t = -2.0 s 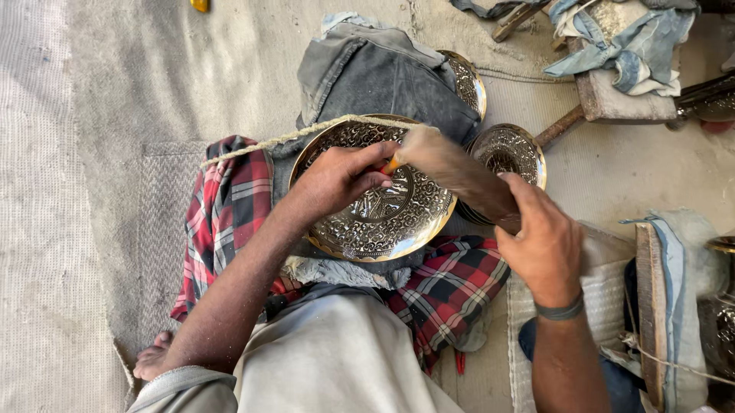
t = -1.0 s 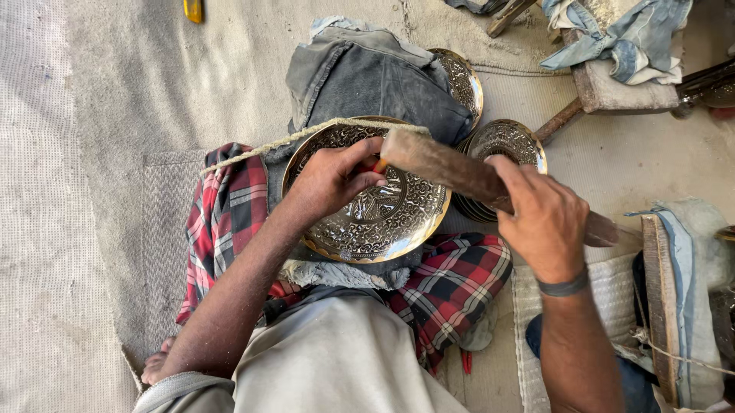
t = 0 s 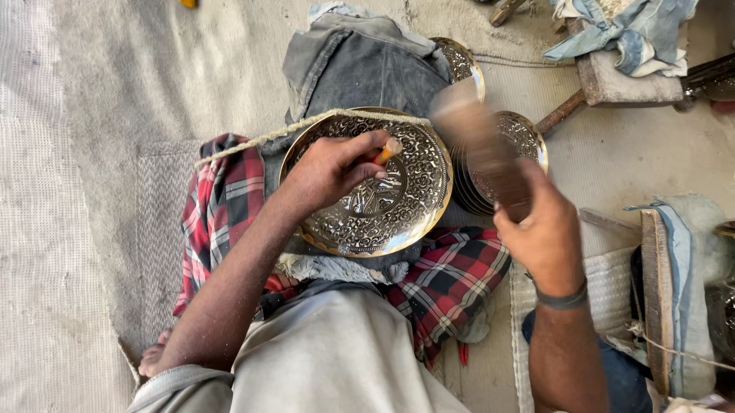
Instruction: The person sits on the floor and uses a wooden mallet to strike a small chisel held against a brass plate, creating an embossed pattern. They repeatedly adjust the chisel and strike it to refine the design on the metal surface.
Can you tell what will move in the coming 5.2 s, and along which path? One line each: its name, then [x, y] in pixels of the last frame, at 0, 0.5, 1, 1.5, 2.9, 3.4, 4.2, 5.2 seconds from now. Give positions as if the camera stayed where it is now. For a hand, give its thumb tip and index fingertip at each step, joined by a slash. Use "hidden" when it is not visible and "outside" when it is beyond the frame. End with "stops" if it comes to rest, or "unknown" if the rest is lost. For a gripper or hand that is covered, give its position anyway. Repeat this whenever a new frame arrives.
wooden stick mallet: [500, 166] [484, 182] [483, 171] [482, 183] [481, 151] [477, 139] [502, 165] [529, 117]
small orange-handled chisel: [381, 157] [381, 158] [382, 157] [380, 157] hidden [352, 147] [361, 153] [357, 148]
left hand: [385, 177]/[392, 140] [385, 176]/[392, 137] [387, 175]/[392, 140] [381, 170]/[386, 135] [368, 160]/[354, 139] [364, 163]/[353, 142] [372, 163]/[361, 142] [368, 164]/[358, 128]
right hand: [497, 212]/[511, 164] [488, 204]/[506, 161] [492, 198]/[504, 161] [487, 207]/[504, 161] [494, 160]/[478, 116] [485, 170]/[487, 126] [506, 167]/[496, 130] [500, 153]/[528, 92]

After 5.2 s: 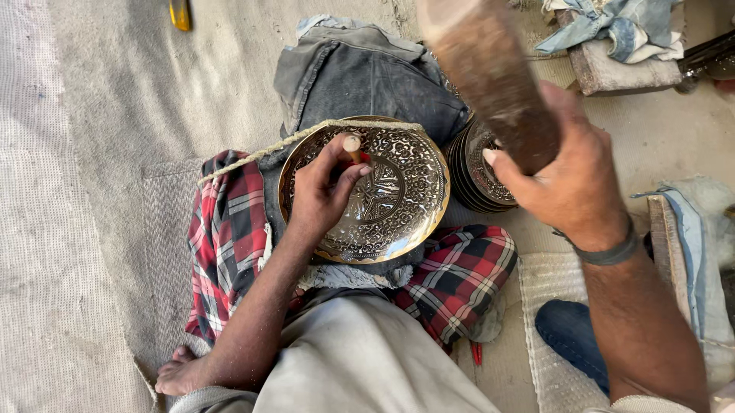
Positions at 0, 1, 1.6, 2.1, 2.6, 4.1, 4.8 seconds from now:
wooden stick mallet: [523, 115] [503, 171] [503, 156] [509, 140] [494, 146] [509, 182] [501, 138]
small orange-handled chisel: [355, 155] [359, 160] [372, 142] [377, 137] [370, 141] [367, 157] [354, 144]
left hand: [366, 169]/[355, 135] [368, 172]/[357, 140] [376, 157]/[371, 119] [381, 162]/[377, 118] [379, 160]/[373, 122] [371, 174]/[364, 136] [363, 165]/[358, 130]
right hand: [496, 153]/[519, 91] [498, 179]/[489, 124] [511, 181]/[528, 124] [513, 175]/[513, 119] [504, 175]/[519, 116] [500, 191]/[505, 134] [484, 182]/[512, 124]

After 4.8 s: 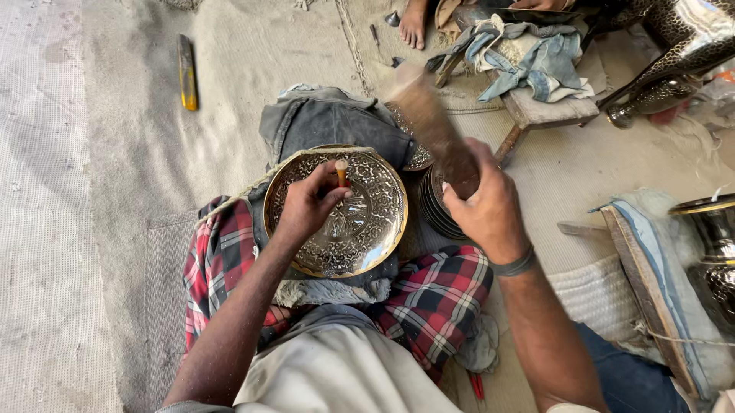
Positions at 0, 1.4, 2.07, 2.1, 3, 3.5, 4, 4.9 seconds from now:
wooden stick mallet: [450, 155] hidden [448, 283] [456, 277] [505, 174] [514, 178] [480, 183] [488, 190]
small orange-handled chisel: [341, 177] [266, 137] [371, 183] [371, 185] [374, 179] [375, 179] [374, 180] [379, 183]
left hand: [350, 194]/[343, 165] [279, 142]/[254, 125] [378, 198]/[368, 166] [378, 199]/[368, 166] [379, 194]/[372, 164] [380, 194]/[374, 165] stops
right hand: [444, 192]/[455, 142] [393, 274]/[395, 275] [438, 296]/[443, 271] [439, 296]/[448, 269] [488, 198]/[506, 157] [488, 202]/[505, 173] [493, 217]/[501, 173] [483, 214]/[502, 173]

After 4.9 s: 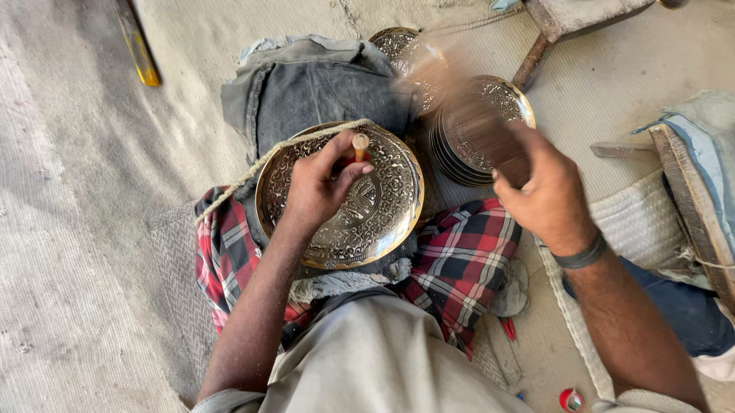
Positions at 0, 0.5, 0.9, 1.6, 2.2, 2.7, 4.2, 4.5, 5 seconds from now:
wooden stick mallet: [494, 140] [473, 148] [480, 148] [504, 149] [484, 149] [494, 152] [462, 165] [475, 164] [478, 184]
small orange-handled chisel: [359, 154] [361, 158] [360, 158] [361, 157] [362, 158] [366, 162] [363, 162] [363, 167] [341, 143]
left hand: [366, 172]/[355, 133] [363, 172]/[358, 136] [365, 174]/[361, 137] [369, 177]/[365, 139] [369, 178]/[368, 137] [369, 178]/[370, 142] [364, 183]/[371, 150] [366, 185]/[374, 149] [355, 167]/[346, 128]
right hand: [491, 170]/[509, 116] [505, 180]/[499, 129] [504, 180]/[505, 131] [494, 175]/[512, 127] [499, 182]/[503, 135] [497, 178]/[509, 132] [476, 194]/[484, 151] [479, 189]/[494, 149] [457, 223]/[475, 198]

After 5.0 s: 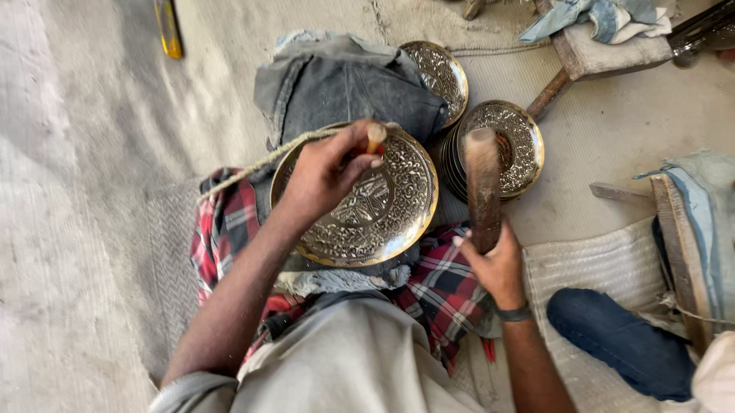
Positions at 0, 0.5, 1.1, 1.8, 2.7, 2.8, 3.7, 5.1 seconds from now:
wooden stick mallet: [485, 206] [491, 218] [478, 205] [501, 187] [524, 166] [499, 186] [485, 184] [479, 231]
small orange-handled chisel: [373, 143] [405, 159] [406, 160] [388, 159] [384, 154] [384, 154] [386, 159] [407, 156]
left hand: [382, 168]/[381, 130] [403, 174]/[424, 140] [401, 174]/[422, 146] [392, 172]/[399, 141] [391, 173]/[390, 138] [389, 173]/[392, 131] [388, 176]/[393, 136] [405, 173]/[425, 138]
right hand: [460, 241]/[480, 219] [464, 250]/[507, 213] [476, 239]/[499, 200] [491, 214]/[526, 158] [510, 194]/[535, 145] [515, 210]/[516, 160] [501, 217]/[508, 169] [451, 258]/[472, 232]

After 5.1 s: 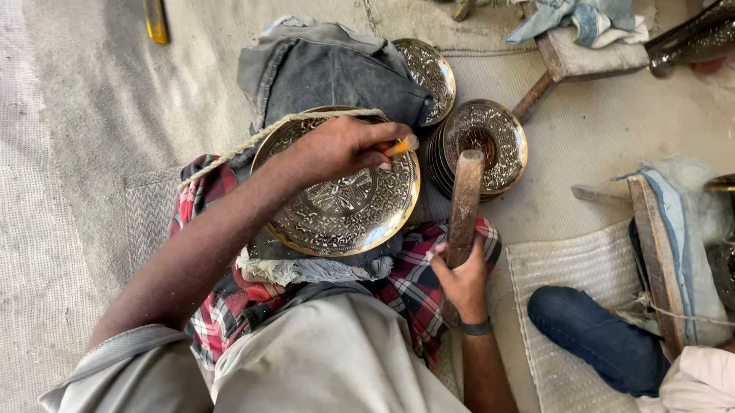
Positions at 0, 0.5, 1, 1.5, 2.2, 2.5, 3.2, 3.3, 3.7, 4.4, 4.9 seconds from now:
wooden stick mallet: [462, 229] [466, 214] [489, 233] [458, 225] [485, 241] [447, 229] [486, 235] [446, 227] [444, 228] [450, 187] [477, 127]
small orange-handled chisel: [394, 150] [406, 162] [403, 169] [402, 171] [399, 175] [396, 174] [390, 175] [388, 177] [383, 171] [355, 141] [357, 141]
left hand: [392, 167]/[412, 133] [398, 175]/[427, 149] [396, 181]/[425, 159] [392, 183]/[424, 165] [388, 186]/[420, 169] [382, 189]/[415, 169] [378, 190]/[407, 170] [376, 190]/[407, 167] [377, 181]/[403, 158] [361, 161]/[352, 125] [362, 160]/[358, 123]
right hand: [435, 256]/[456, 230] [460, 241]/[479, 211] [447, 248]/[480, 222] [436, 258]/[456, 231] [441, 255]/[463, 239] [439, 257]/[457, 239] [440, 251]/[474, 224] [442, 258]/[462, 226] [440, 261]/[458, 232] [457, 220]/[472, 174] [466, 158]/[488, 98]

